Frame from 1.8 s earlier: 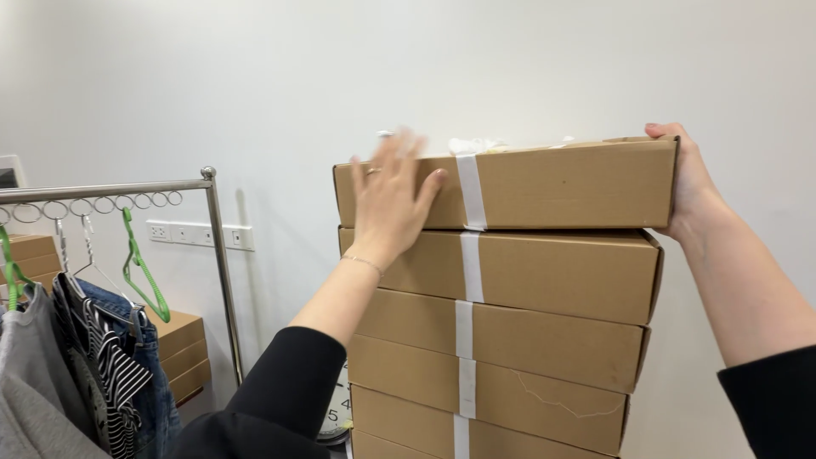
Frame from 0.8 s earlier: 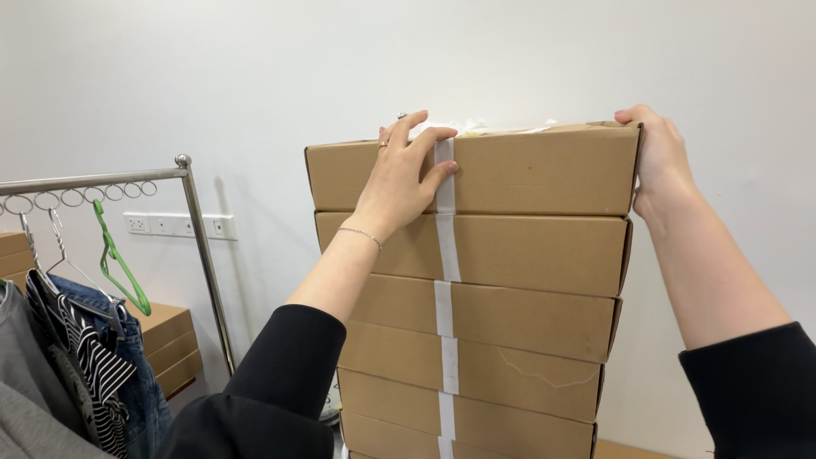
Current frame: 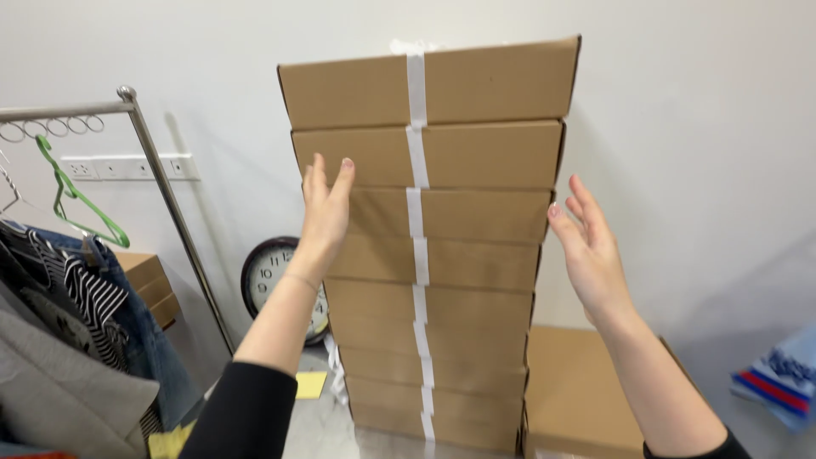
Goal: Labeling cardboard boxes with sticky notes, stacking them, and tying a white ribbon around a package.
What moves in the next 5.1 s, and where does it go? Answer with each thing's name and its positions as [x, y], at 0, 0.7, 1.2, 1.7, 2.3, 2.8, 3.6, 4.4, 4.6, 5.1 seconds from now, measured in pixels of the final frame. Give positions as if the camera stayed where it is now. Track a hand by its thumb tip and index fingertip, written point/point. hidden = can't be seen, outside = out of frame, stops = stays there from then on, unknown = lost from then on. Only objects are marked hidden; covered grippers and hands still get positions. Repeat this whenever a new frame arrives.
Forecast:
cardboard box with hinged lid: [593, 389] [593, 389] [593, 389] [593, 389] [608, 380] [647, 381] outside outside outside outside
left hand: [348, 159]/[317, 155] outside outside outside [543, 433]/[519, 440] [561, 423]/[546, 419] outside outside outside outside
right hand: [552, 209]/[576, 180] outside outside outside [724, 444]/outside outside outside outside outside outside

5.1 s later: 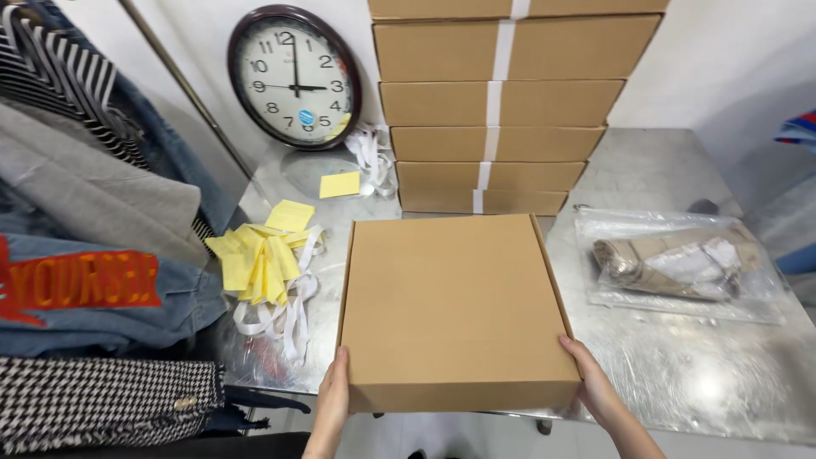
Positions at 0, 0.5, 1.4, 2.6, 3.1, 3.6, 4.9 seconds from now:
cardboard box with hinged lid: [453, 310] [455, 328] [454, 274] [452, 220] [452, 220] [452, 220] [462, 247]
beige garment in clear plastic bag: [673, 264] [673, 264] [673, 264] [669, 266] [710, 264] [503, 312] [453, 314]
left hand: [341, 349]/[351, 353] [324, 369]/[335, 403] [420, 200]/[425, 188] [644, 231]/[593, 255] [681, 244]/[653, 227] [424, 298]/[415, 284] [375, 174]/[360, 154]
right hand: [563, 338]/[550, 340] [579, 349]/[565, 352] [586, 352]/[590, 344] [748, 257]/[745, 283] outside/[779, 284] [609, 313]/[592, 300] [580, 307]/[573, 302]

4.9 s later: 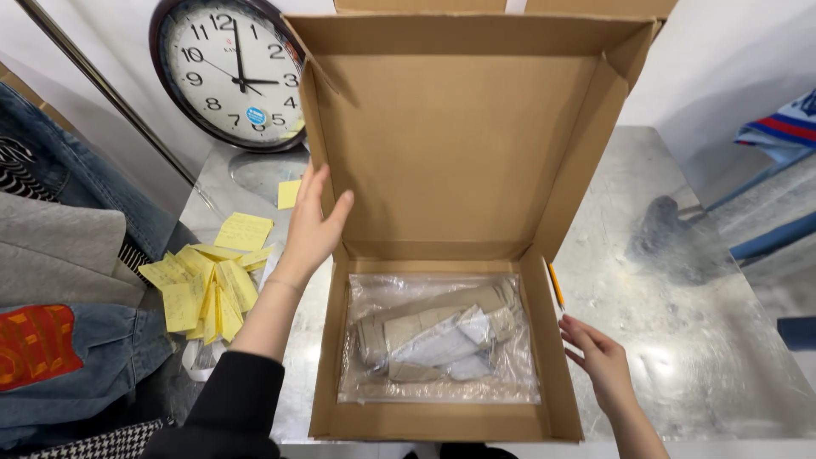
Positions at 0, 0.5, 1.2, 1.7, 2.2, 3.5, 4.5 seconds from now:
cardboard box with hinged lid: [446, 268] [465, 326] [445, 354] [483, 353] [460, 251] [453, 267] [441, 301]
left hand: [348, 194]/[326, 167] [288, 313]/[303, 295] [324, 434]/[316, 414] [259, 404]/[272, 362] [291, 269]/[287, 238] [234, 227]/[283, 218] [308, 368]/[321, 359]
right hand: [572, 326]/[563, 319] [615, 340]/[591, 329] [571, 424]/[560, 417] [701, 402]/[681, 356] [652, 252]/[637, 230] [657, 253]/[674, 215] [572, 375]/[561, 357]

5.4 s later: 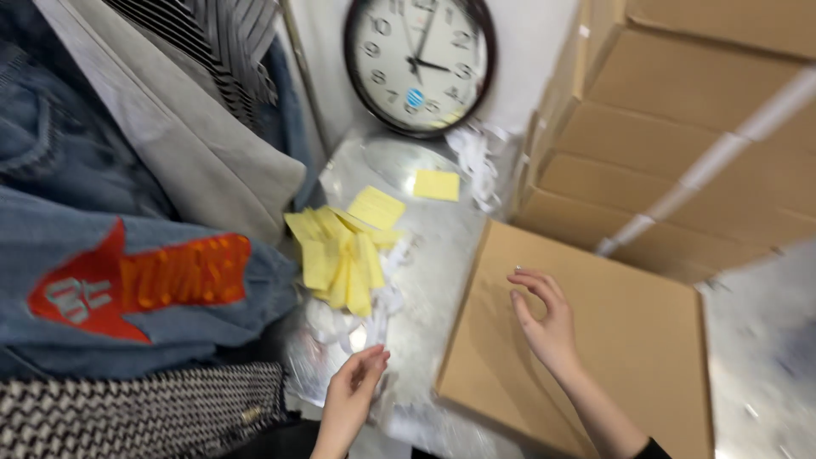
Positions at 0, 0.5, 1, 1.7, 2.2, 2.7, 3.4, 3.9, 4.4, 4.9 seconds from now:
long white ribbon: [477, 159] [475, 155] [443, 242] [517, 452] outside outside hidden hidden hidden hidden
left hand: [381, 362]/[385, 350] [373, 324]/[380, 316] [419, 308]/[412, 290] [424, 443]/[444, 427] outside outside unknown
right hand: [516, 293]/[508, 283] [468, 199]/[482, 207] [463, 284]/[462, 304] [580, 433]/[572, 455] outside outside unknown

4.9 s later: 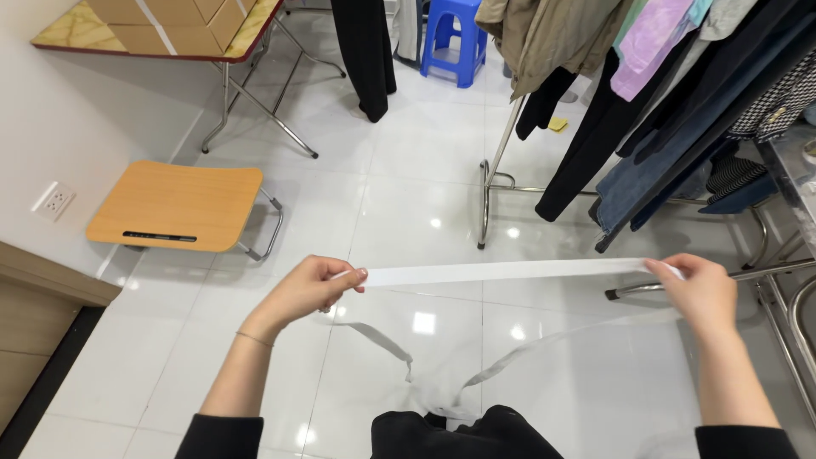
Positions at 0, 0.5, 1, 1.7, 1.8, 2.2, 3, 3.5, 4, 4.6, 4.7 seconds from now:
long white ribbon: [504, 270] [457, 274] [468, 244] [439, 7] outside outside outside outside outside outside outside
left hand: [365, 271]/[360, 297] [425, 267]/[423, 280] [394, 230]/[390, 246] outside/[329, 20] outside/[323, 12] outside/[335, 27] [813, 35]/[763, 62] outside outside outside outside
right hand: [649, 262]/[656, 273] [490, 276]/[490, 294] [545, 243]/[545, 259] [547, 5]/[541, 33] outside outside outside outside outside outside outside

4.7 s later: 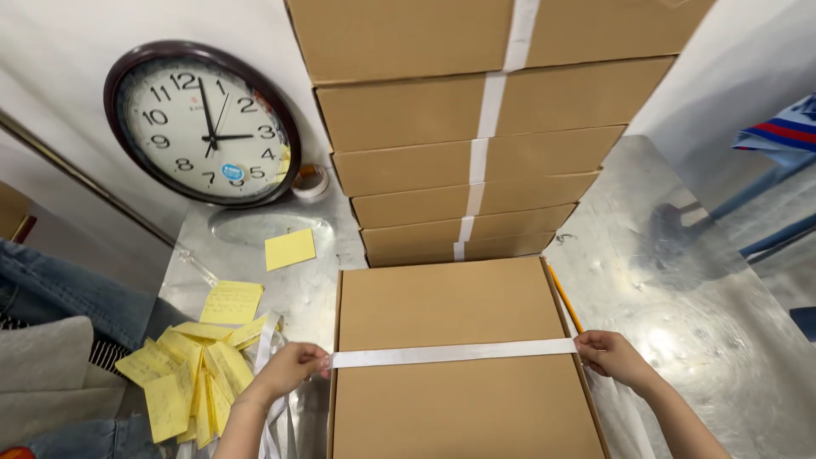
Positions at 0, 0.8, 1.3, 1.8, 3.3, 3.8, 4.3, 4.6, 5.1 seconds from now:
cardboard box with hinged lid: [459, 360] [452, 366] [452, 384] [462, 292] [473, 399] stops
long white ribbon: [453, 352] [452, 364] [452, 378] [462, 361] [325, 420] [306, 427] [617, 352] [403, 386] [468, 352]
left hand: [331, 360]/[333, 367] [339, 377]/[340, 376] [325, 383]/[329, 377] [297, 368]/[302, 354] [285, 439]/[294, 423] [245, 450]/[252, 434] [259, 378]/[271, 365] [417, 334]/[433, 319] [519, 329]/[521, 319]
right hand: [577, 347]/[572, 353] [558, 376]/[566, 369] [565, 384]/[561, 369] [592, 302]/[585, 291] [618, 358]/[616, 351] [660, 350]/[647, 346] [648, 325]/[636, 311] [532, 348]/[501, 313] [489, 323]/[472, 321]

